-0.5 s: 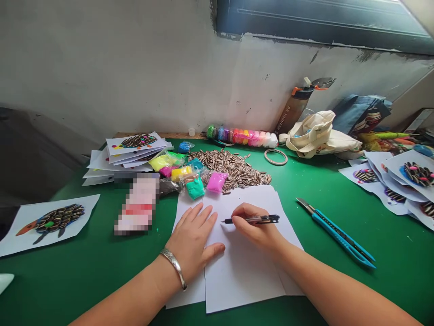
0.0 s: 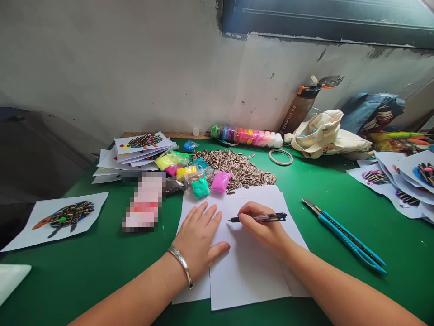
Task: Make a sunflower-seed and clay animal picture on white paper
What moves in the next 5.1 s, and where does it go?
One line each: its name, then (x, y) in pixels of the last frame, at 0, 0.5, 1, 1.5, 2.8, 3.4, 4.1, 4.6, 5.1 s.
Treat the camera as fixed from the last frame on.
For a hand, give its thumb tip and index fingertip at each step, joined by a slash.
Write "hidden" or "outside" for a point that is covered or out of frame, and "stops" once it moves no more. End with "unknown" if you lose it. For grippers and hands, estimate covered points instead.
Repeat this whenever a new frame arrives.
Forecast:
black pen: (258, 218) (256, 219) (256, 221) (254, 222) (260, 216) (273, 207) (285, 202) (288, 207) (259, 224)
right hand: (242, 216)/(241, 222) (241, 219)/(239, 223) (240, 220)/(237, 224) (239, 222)/(235, 224) (245, 213)/(243, 218) (258, 205)/(258, 212) (273, 205)/(274, 211) (268, 206)/(267, 212) (243, 225)/(240, 229)

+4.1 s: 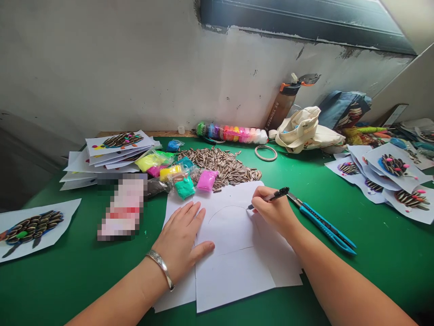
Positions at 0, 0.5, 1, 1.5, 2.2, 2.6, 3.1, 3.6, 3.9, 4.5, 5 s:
black pen: (269, 198) (271, 202) (244, 222) (243, 221) (246, 221) (256, 213) (263, 204) (268, 199) (270, 197) (271, 195) (271, 192)
right hand: (258, 201)/(258, 207) (252, 203)/(251, 209) (228, 224)/(225, 229) (229, 226)/(226, 230) (235, 227)/(230, 232) (245, 219)/(245, 224) (255, 212)/(255, 216) (258, 206)/(260, 211) (260, 203)/(263, 208) (261, 201)/(263, 206) (258, 186)/(247, 189)

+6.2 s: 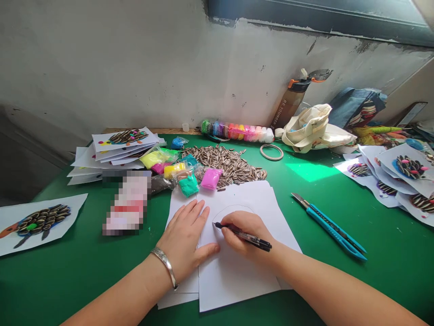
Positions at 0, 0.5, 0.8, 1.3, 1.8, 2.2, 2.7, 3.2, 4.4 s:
right hand: (226, 230)/(220, 230) (225, 233)/(220, 233) (226, 240)/(220, 241) (228, 229)/(221, 231) (225, 233)/(219, 235) (226, 231)/(220, 233) (226, 236)/(220, 239) (230, 229)/(225, 234) (229, 232)/(223, 236)

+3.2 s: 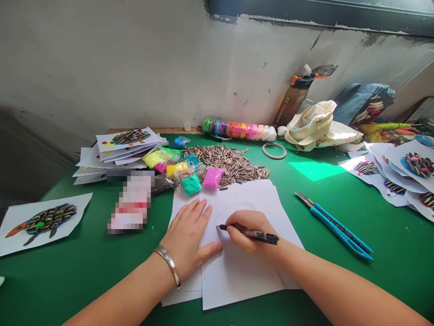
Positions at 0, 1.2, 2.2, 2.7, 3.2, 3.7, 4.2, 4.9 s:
black pen: (249, 233) (248, 234) (262, 211) (266, 227) (263, 226) (272, 220) (278, 216) (275, 217)
left hand: (218, 244)/(211, 209) (218, 244)/(211, 209) (215, 236)/(209, 204) stops
right hand: (233, 228)/(228, 233) (232, 231)/(226, 235) (244, 203)/(236, 210) (246, 224)/(243, 228) (246, 223)/(243, 228) (252, 217)/(251, 224) (259, 216)/(259, 222) (257, 216)/(256, 223)

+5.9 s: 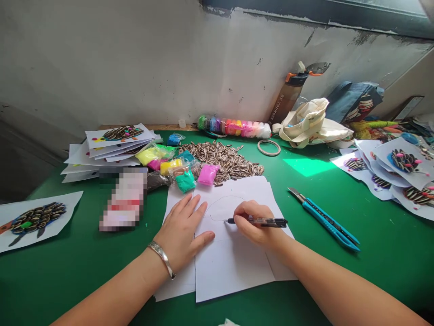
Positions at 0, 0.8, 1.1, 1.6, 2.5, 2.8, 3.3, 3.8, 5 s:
black pen: (257, 222) (257, 222) (269, 213) (272, 214) (270, 216) (269, 214) (270, 214) (273, 200) (259, 204)
right hand: (240, 219)/(237, 224) (240, 220)/(237, 225) (249, 211)/(248, 218) (253, 211)/(253, 219) (253, 215)/(253, 223) (252, 213)/(253, 221) (251, 212)/(252, 219) (253, 192)/(249, 183) (270, 199)/(247, 188)

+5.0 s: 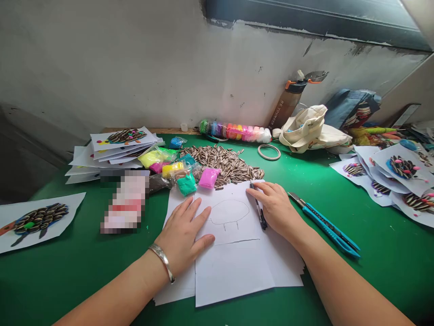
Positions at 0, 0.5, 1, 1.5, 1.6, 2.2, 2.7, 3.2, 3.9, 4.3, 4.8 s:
black pen: (259, 208) (258, 208) (252, 190) stops
bag of magenta clay: (209, 177) (209, 177) (207, 179) (203, 176) (205, 175) (208, 192) (209, 197) (210, 200) (207, 205) (209, 213) (210, 211)
left hand: (210, 234)/(211, 209) (207, 225)/(206, 207) (206, 205)/(208, 203) (190, 200)/(195, 195) (186, 195)/(185, 182) (218, 194)/(213, 192) (216, 202)/(212, 197) (214, 200)/(214, 201) (212, 198)/(209, 206) (217, 204)/(214, 213) (215, 201)/(212, 211)
right hand: (270, 203)/(247, 192) (268, 203)/(248, 188) (217, 177)/(214, 172) (208, 182)/(197, 160) (206, 182)/(198, 154) (224, 193)/(220, 182) (219, 200)/(221, 194) (221, 204)/(212, 191) (216, 213)/(207, 191) (217, 223)/(210, 210) (216, 223)/(208, 207)

